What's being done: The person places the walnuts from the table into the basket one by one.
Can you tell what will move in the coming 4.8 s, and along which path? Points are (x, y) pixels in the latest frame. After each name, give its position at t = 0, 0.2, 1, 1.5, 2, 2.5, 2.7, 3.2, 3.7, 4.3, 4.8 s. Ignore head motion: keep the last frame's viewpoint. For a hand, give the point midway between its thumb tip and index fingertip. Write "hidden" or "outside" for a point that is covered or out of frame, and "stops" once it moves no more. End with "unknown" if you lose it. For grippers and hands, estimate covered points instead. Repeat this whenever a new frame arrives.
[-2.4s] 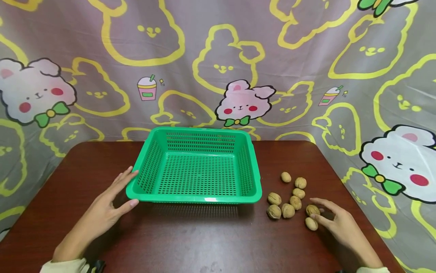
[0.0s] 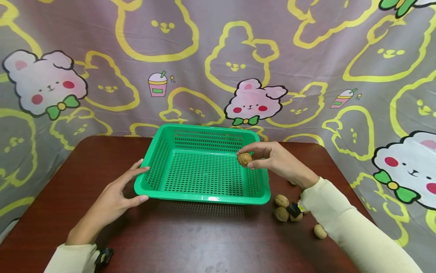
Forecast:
dark brown walnut: (245, 159) (225, 152) (182, 154) (172, 177) (170, 180) stops
right hand: (242, 161) (224, 153) (181, 155) (169, 178) (166, 181) (167, 181) (173, 170) (225, 161) (285, 174) (323, 219) (321, 227)

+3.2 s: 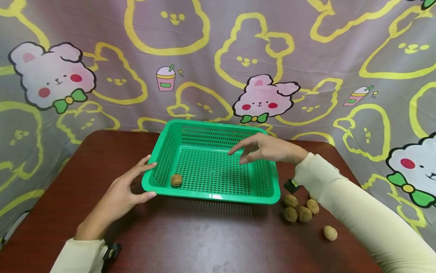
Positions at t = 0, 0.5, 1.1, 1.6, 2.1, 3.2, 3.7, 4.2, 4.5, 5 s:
small pale walnut: (330, 233) (330, 233) (330, 233) (330, 231) (330, 232) (317, 216) (307, 192) (269, 160) (241, 149) (219, 135)
right hand: (234, 159) (297, 175) (335, 221) (332, 229) (330, 231) (319, 215) (308, 194) (269, 161) (241, 149) (218, 135)

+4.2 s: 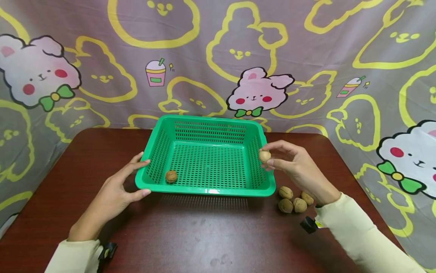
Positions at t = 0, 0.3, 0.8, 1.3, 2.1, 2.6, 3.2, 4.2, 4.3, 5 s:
small pale walnut: (264, 155) (236, 145) (214, 131) (189, 138) (176, 156) (175, 160) stops
right hand: (264, 155) (236, 145) (212, 130) (187, 138) (173, 156) (177, 154) (237, 138) (311, 168) (313, 171) (314, 176)

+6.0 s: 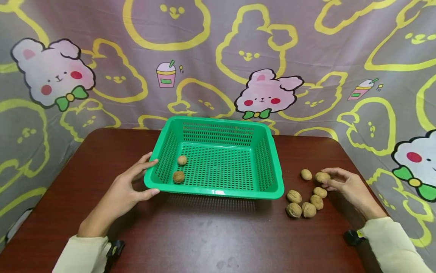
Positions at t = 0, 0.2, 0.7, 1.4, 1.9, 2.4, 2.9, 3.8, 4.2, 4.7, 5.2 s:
ridged tan walnut: (322, 177) (322, 173) (312, 164) (281, 146) (248, 132) (212, 138) (192, 144) (186, 146) stops
right hand: (323, 176) (323, 172) (314, 162) (283, 144) (246, 130) (211, 137) (189, 143) (186, 144) (195, 143) (254, 143) (315, 172)

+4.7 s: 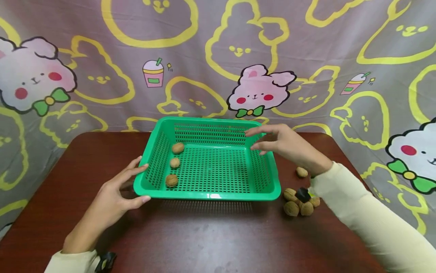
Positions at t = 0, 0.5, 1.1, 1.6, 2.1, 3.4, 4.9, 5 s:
oval tan walnut: (316, 189) (316, 189) (316, 189) (317, 188) (317, 189) (302, 166) (196, 156) (194, 162)
right hand: (248, 142) (311, 170) (320, 187) (317, 190) (316, 189) (301, 166) (196, 158) (193, 163)

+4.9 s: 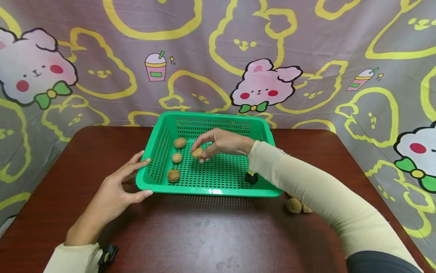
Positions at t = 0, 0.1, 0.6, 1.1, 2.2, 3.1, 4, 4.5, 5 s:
oval tan walnut: (198, 152) (195, 158) (192, 171) stops
smooth light brown walnut: (305, 169) (305, 169) (305, 169) (305, 169) (305, 169) (305, 170) (301, 163) (290, 150) (256, 135)
right hand: (197, 155) (194, 159) (190, 172) (193, 171) (296, 156) (308, 168) (300, 162) (288, 148) (253, 134)

